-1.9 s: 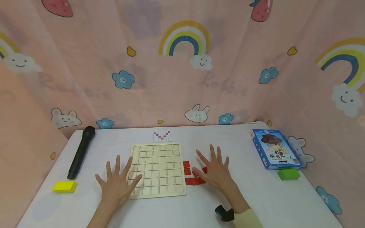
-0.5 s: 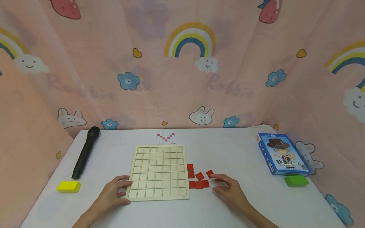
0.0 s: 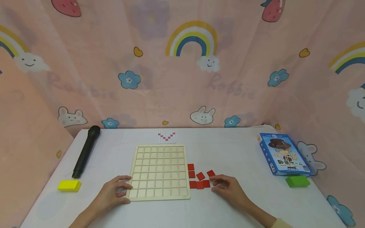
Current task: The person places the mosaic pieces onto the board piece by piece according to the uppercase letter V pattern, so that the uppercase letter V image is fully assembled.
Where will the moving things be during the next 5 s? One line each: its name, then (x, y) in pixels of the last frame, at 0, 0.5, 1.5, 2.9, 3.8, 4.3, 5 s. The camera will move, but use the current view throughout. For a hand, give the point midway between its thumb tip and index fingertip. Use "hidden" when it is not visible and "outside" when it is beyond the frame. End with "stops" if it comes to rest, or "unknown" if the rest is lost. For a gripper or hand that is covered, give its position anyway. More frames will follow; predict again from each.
red square mosaic tile: (206, 184) (206, 184) (209, 184) (206, 180) (195, 177) (190, 177) (183, 177)
right hand: (215, 181) (214, 182) (215, 181) (213, 178) (202, 175) (196, 175) (190, 176)

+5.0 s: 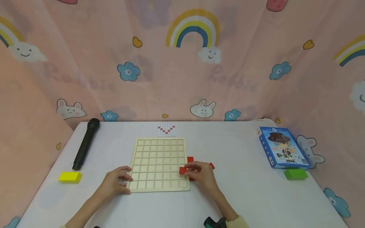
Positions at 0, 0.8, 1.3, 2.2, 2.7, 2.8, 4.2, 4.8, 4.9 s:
red square mosaic tile: (183, 170) (174, 172) (170, 174) (162, 175) (160, 175) stops
right hand: (190, 170) (181, 171) (177, 171) (169, 174) (167, 174) (166, 174) (190, 167) (216, 163) (220, 162)

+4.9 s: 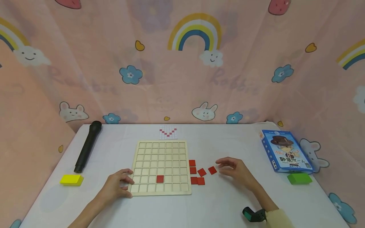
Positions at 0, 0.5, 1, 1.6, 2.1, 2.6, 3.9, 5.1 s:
red square mosaic tile: (212, 170) (213, 170) (212, 169) (215, 166) (208, 165) (200, 166) (170, 166) (155, 171)
right hand: (222, 165) (220, 168) (219, 166) (223, 164) (217, 163) (208, 164) (178, 164) (162, 169)

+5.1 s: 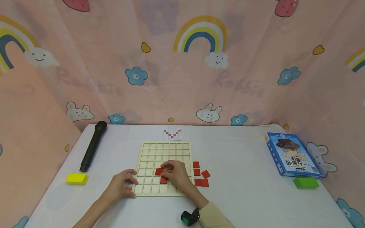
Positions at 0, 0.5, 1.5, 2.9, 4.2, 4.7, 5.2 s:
red square mosaic tile: (206, 174) (206, 174) hidden (206, 174) (211, 168) stops
right hand: (166, 170) (166, 169) (187, 165) (211, 172) (217, 166) stops

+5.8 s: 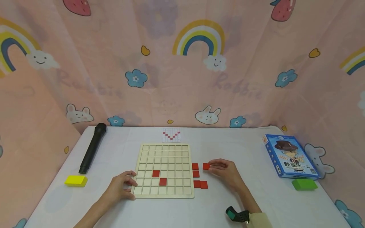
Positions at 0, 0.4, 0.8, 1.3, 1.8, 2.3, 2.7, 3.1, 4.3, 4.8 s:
red square mosaic tile: (206, 167) (200, 164) (191, 161) (178, 160) (164, 160) (154, 164) (152, 166) stops
right hand: (214, 164) (207, 162) (199, 159) (187, 157) (172, 158) (161, 162) (159, 163) (159, 163) (189, 160) (205, 166)

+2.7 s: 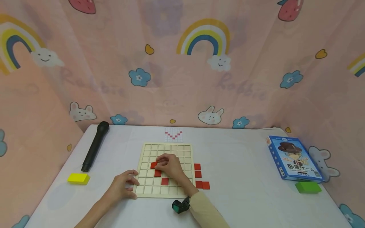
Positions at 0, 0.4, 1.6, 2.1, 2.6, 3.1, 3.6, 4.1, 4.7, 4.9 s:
red square mosaic tile: (206, 186) (206, 186) (206, 186) (206, 186) (206, 186) (207, 185) (206, 181) (202, 172) (193, 167) (188, 164)
right hand: (161, 163) (161, 163) (191, 161) (208, 166) (212, 184) (212, 183) (212, 179) (208, 171) (198, 165) (195, 163)

